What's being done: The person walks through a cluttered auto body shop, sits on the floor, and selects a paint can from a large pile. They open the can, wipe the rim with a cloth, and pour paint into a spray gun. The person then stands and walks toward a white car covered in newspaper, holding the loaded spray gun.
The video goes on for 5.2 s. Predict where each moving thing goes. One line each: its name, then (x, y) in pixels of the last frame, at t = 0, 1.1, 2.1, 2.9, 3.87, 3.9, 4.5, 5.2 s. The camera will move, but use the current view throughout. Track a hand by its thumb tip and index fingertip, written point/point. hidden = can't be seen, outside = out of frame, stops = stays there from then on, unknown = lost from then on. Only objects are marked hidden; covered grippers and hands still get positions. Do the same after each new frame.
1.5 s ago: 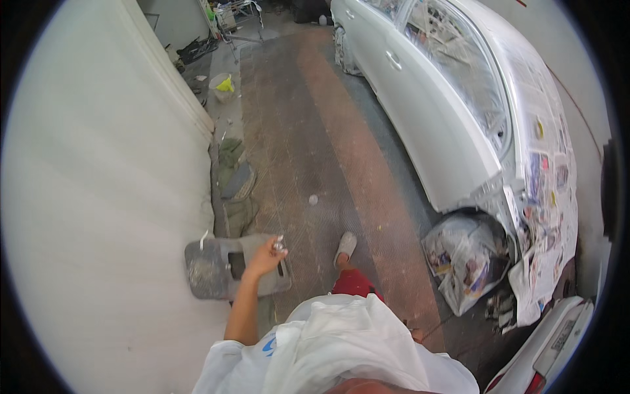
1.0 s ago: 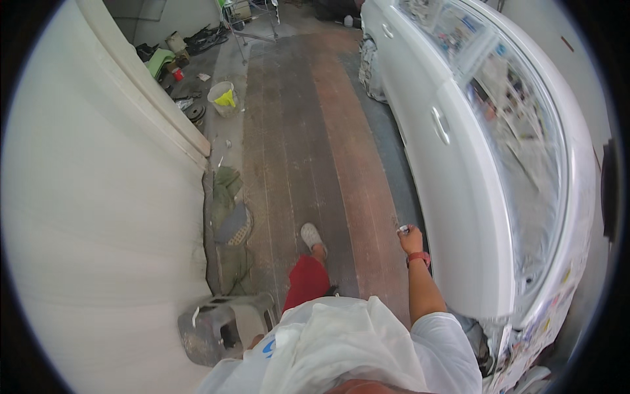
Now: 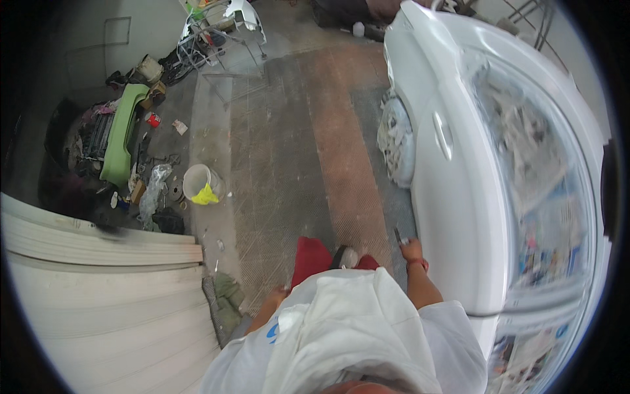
flat metal stirring stick: (398, 236) (376, 90) hidden hidden hidden hidden hidden outside
left hand: (290, 289)/(285, 286) (288, 90)/(284, 97) (275, 16)/(272, 20) (261, 14)/(258, 18) outside stops
right hand: (399, 244)/(406, 240) (377, 89)/(383, 93) (346, 34)/(353, 37) outside outside outside outside outside

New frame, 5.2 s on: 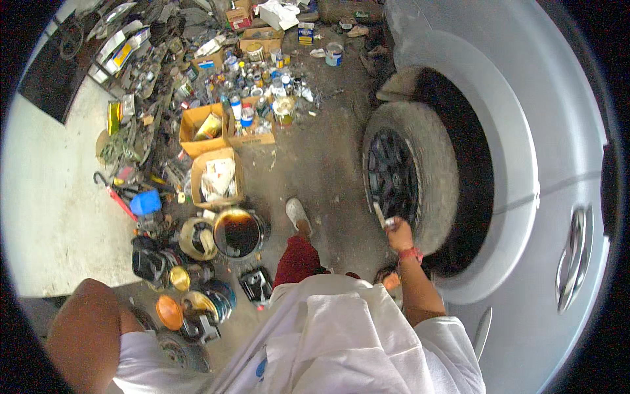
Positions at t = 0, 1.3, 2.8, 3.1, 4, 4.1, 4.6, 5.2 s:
spray gun with metal cup: hidden hidden (311, 94) (311, 94) (311, 94) (311, 94) (313, 109) (314, 111)
flat metal stirring stick: (379, 215) (341, 15) (289, 30) (281, 44) hidden hidden hidden hidden
left hand: outside (274, 107)/(271, 111) (354, 17)/(349, 25) (336, 36)/(334, 42) (302, 62)/(301, 66) (308, 63)/(307, 68) (328, 105)/(330, 113) (326, 104)/(327, 109)
right hand: (388, 226)/(389, 223) (344, 18)/(344, 19) (294, 26)/(293, 26) (284, 39)/(284, 40) (276, 51)/(275, 51) (276, 52)/(275, 52) (283, 26)/(281, 27) (285, 25)/(282, 26)

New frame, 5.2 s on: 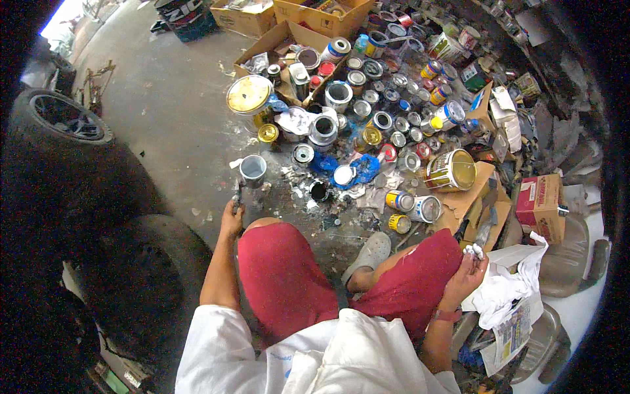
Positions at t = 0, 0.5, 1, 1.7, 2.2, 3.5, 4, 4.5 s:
spray gun with metal cup: (246, 175) (253, 123) (344, 173) (339, 200) (303, 170) (408, 148) (379, 157) (386, 157)
left hand: (243, 208)/(239, 204) (230, 154)/(222, 135) (335, 212)/(325, 188) (334, 216)/(324, 201) (308, 195)/(303, 194) (281, 140)/(277, 128) (238, 132)/(243, 127) (234, 130)/(238, 124)
right hand: (471, 253)/(475, 247) (467, 249)/(471, 244) (374, 230)/(424, 161) (353, 226)/(389, 172) (368, 201)/(412, 158) (377, 185)/(377, 191) (366, 196)/(377, 172) (370, 198)/(384, 171)

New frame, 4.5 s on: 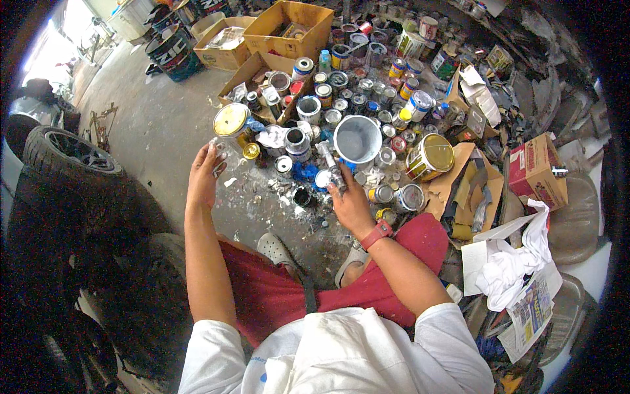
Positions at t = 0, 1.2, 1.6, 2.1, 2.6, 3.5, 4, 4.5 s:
spray gun with metal cup: (345, 150) (359, 152) (362, 156) (338, 143) (242, 90) (225, 82) (244, 81) (254, 86)
round yellowish paint can lid: (230, 119) (233, 117) (237, 118) (222, 111) (193, 115) (185, 115) (188, 112) (196, 109)
left hand: (211, 146)/(216, 141) (243, 128)/(217, 114) (247, 133)/(219, 111) (228, 116)/(208, 115) (193, 116)/(188, 122) (181, 115)/(178, 118) (188, 113)/(182, 118) (197, 108)/(189, 113)
right hand: (330, 186)/(341, 161) (336, 185)/(345, 205) (343, 188)/(348, 196) (326, 179)/(336, 189) (236, 116)/(258, 126) (229, 107)/(238, 102) (268, 88)/(268, 82) (274, 89)/(275, 84)

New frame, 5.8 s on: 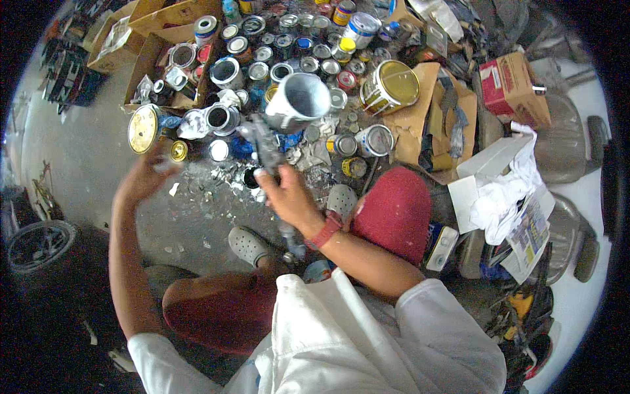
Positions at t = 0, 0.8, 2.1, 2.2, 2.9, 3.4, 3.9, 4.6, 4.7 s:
spray gun with metal cup: (282, 118) (208, 162) (311, 146) (321, 146) (341, 157) (348, 167) (284, 145) (232, 170) (232, 169)
blue rectangular thinner can: (442, 248) (442, 248) (427, 214) (422, 204) (414, 200) (412, 196) (424, 202) (418, 211) (419, 212)
left hand: (180, 165)/(164, 146) (221, 187)/(244, 183) (303, 169)/(290, 160) (313, 167)/(298, 154) (333, 175)/(307, 154) (334, 181)/(321, 164) (279, 165)/(291, 170) (238, 185)/(250, 188) (241, 187)/(251, 192)
right hand: (259, 175)/(261, 174) (305, 256)/(306, 223) (432, 233)/(463, 200) (430, 223)/(460, 180) (408, 199)/(418, 143) (422, 222)/(447, 181) (417, 218)/(449, 217) (412, 229)/(441, 231) (412, 231)/(441, 233)

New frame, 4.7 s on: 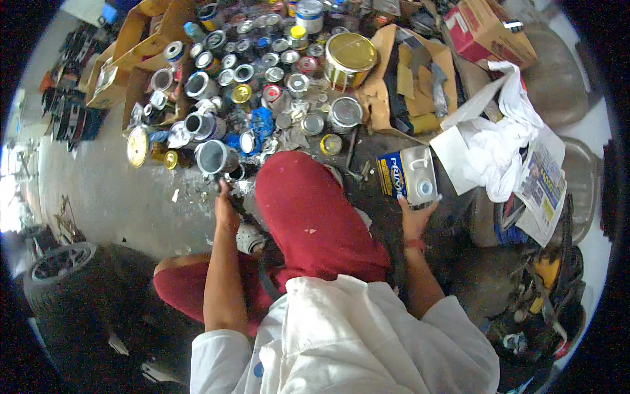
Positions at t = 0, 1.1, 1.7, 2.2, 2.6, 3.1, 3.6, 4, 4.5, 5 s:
spray gun with metal cup: (216, 164) (276, 169) (281, 175) (264, 173) (245, 170) (294, 206) hidden hidden hidden hidden
white cloth rag: (495, 146) (495, 146) (495, 146) (495, 146) (497, 145) (527, 146) (526, 122) (508, 122) (493, 137) (541, 96)
flat metal stirring stick: hidden hidden hidden hidden (488, 187) (581, 150) (592, 144) (563, 118) (535, 160) (582, 160)
left hand: (222, 177)/(235, 181) (279, 186)/(265, 188) (285, 189)/(270, 188) (273, 199)/(264, 197) (253, 167)/(247, 163) (399, 84)/(380, 48) (497, 100)/(493, 85) (531, 92)/(504, 71) (534, 85)/(519, 73) (551, 20)/(527, 6)
right hand: (403, 197)/(438, 196) (292, 94)/(309, 69) (359, 115)/(366, 114) (355, 123)/(359, 120) (476, 181)/(480, 184) (583, 153)/(581, 145) (595, 142)/(593, 133) (555, 134)/(555, 133) (518, 166)/(518, 156) (569, 167)/(569, 158)

